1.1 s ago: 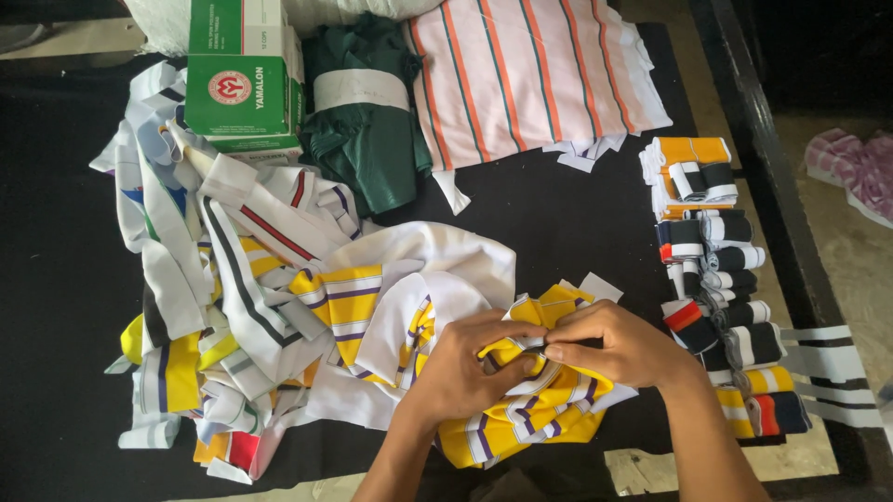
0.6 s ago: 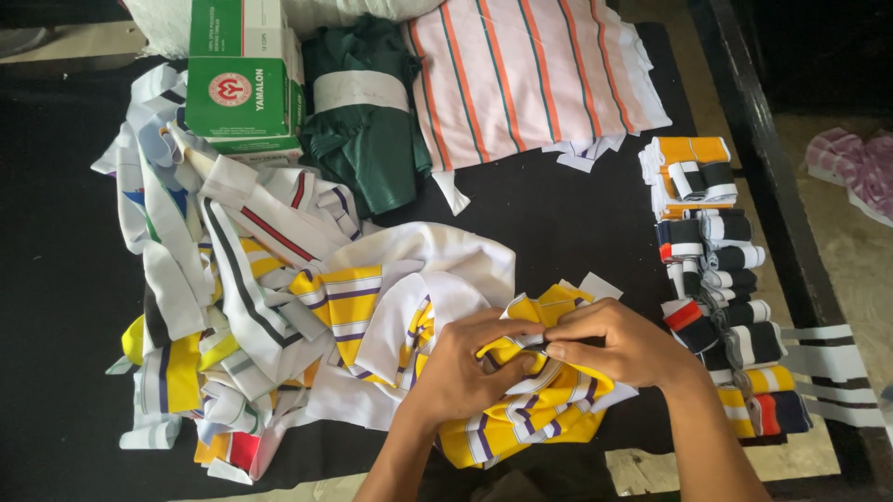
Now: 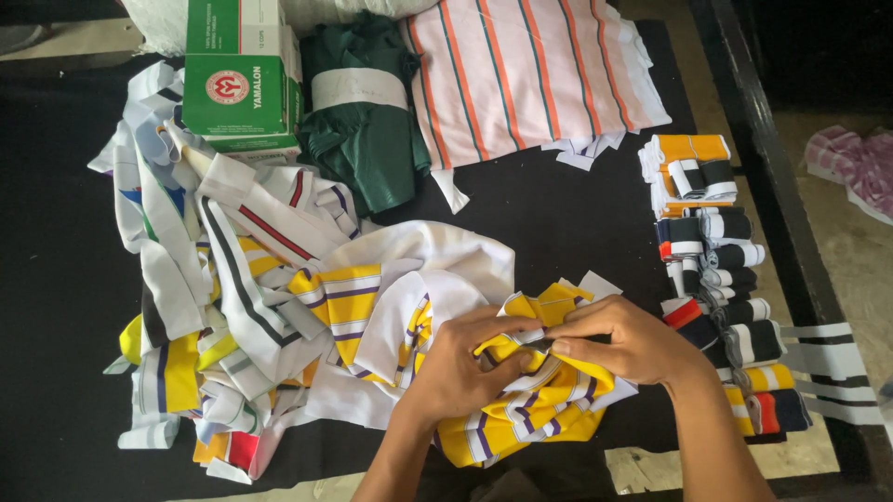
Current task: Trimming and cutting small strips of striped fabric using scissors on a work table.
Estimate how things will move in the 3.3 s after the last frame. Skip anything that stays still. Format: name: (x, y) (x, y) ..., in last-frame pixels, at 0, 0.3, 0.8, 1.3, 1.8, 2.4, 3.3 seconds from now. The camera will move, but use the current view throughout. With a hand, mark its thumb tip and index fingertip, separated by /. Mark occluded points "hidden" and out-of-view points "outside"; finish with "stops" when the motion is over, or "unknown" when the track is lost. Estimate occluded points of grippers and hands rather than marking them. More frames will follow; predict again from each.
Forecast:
right hand: (556, 351)/(537, 336) (552, 353)/(534, 343) (542, 350)/(562, 371) (551, 348)/(532, 343) (556, 349)/(538, 340) (549, 349)/(536, 355) (548, 349)/(535, 353)

